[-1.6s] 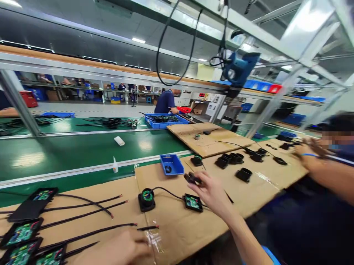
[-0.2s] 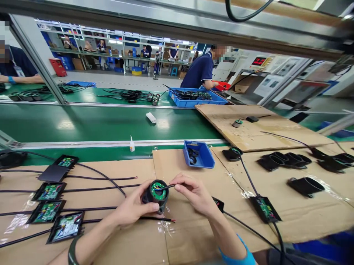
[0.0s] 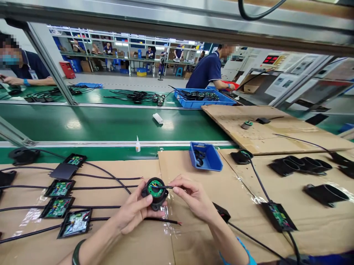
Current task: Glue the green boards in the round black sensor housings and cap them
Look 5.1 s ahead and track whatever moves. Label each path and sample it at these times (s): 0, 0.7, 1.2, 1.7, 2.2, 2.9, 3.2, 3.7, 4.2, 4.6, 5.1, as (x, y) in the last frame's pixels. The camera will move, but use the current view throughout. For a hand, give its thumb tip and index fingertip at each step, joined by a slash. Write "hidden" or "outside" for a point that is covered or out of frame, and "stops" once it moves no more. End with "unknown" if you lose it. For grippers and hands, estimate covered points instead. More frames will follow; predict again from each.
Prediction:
round black sensor housing with green board and cabled control box: (155, 192) (132, 199) (131, 195) (140, 204) stops
small white glue bottle: (138, 146) (136, 146) (156, 167) (177, 203) (167, 196) (151, 195) (149, 195) (147, 195) (145, 194) (146, 194) (148, 196)
left hand: (152, 193)/(154, 182) (140, 190)/(140, 190) (141, 208)/(142, 189) (148, 220)/(145, 195) (146, 218)/(146, 194) (142, 216)/(146, 193) stops
right hand: (173, 188)/(167, 188) (139, 153)/(140, 146) (163, 172)/(162, 164) (188, 206)/(184, 200) (178, 202)/(174, 197) (158, 207)/(157, 200) (157, 207)/(156, 199) (155, 207)/(154, 199) (153, 206)/(153, 198) (154, 206)/(153, 198) (157, 209)/(156, 199)

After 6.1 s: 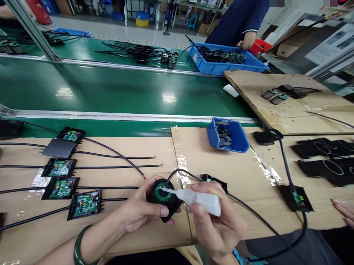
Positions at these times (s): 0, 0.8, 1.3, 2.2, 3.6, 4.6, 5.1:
round black sensor housing with green board and cabled control box: (164, 197) (162, 197) (163, 198) (168, 186) (175, 175) (184, 177) (182, 174)
small white glue bottle: (201, 201) (190, 204) (194, 205) (158, 119) (164, 117) stops
round black cap: hidden hidden hidden hidden hidden (188, 164) (181, 168)
left hand: (172, 216)/(166, 188) (172, 218)/(165, 189) (172, 221)/(166, 190) (180, 199)/(170, 178) (196, 153)/(195, 146) (196, 171)/(197, 158) (188, 182)/(186, 172)
right hand: (195, 201)/(194, 192) (183, 199)/(182, 192) (188, 205)/(185, 196) (156, 123)/(157, 118) (187, 171)/(189, 174) (193, 170)/(190, 174) (194, 170)/(191, 174)

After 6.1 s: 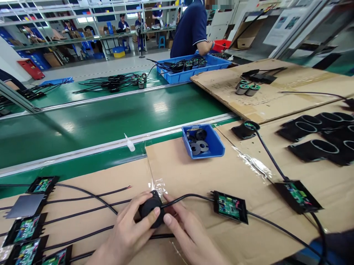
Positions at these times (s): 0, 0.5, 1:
round black sensor housing with green board and cabled control box: (151, 210) (156, 220) (157, 223)
round black cap: (150, 210) (156, 227) (156, 228)
left hand: (151, 215)/(158, 208) (153, 226)/(156, 195) (154, 217)/(158, 196)
right hand: (165, 216)/(158, 204) (162, 231)/(157, 202) (160, 229)/(153, 212)

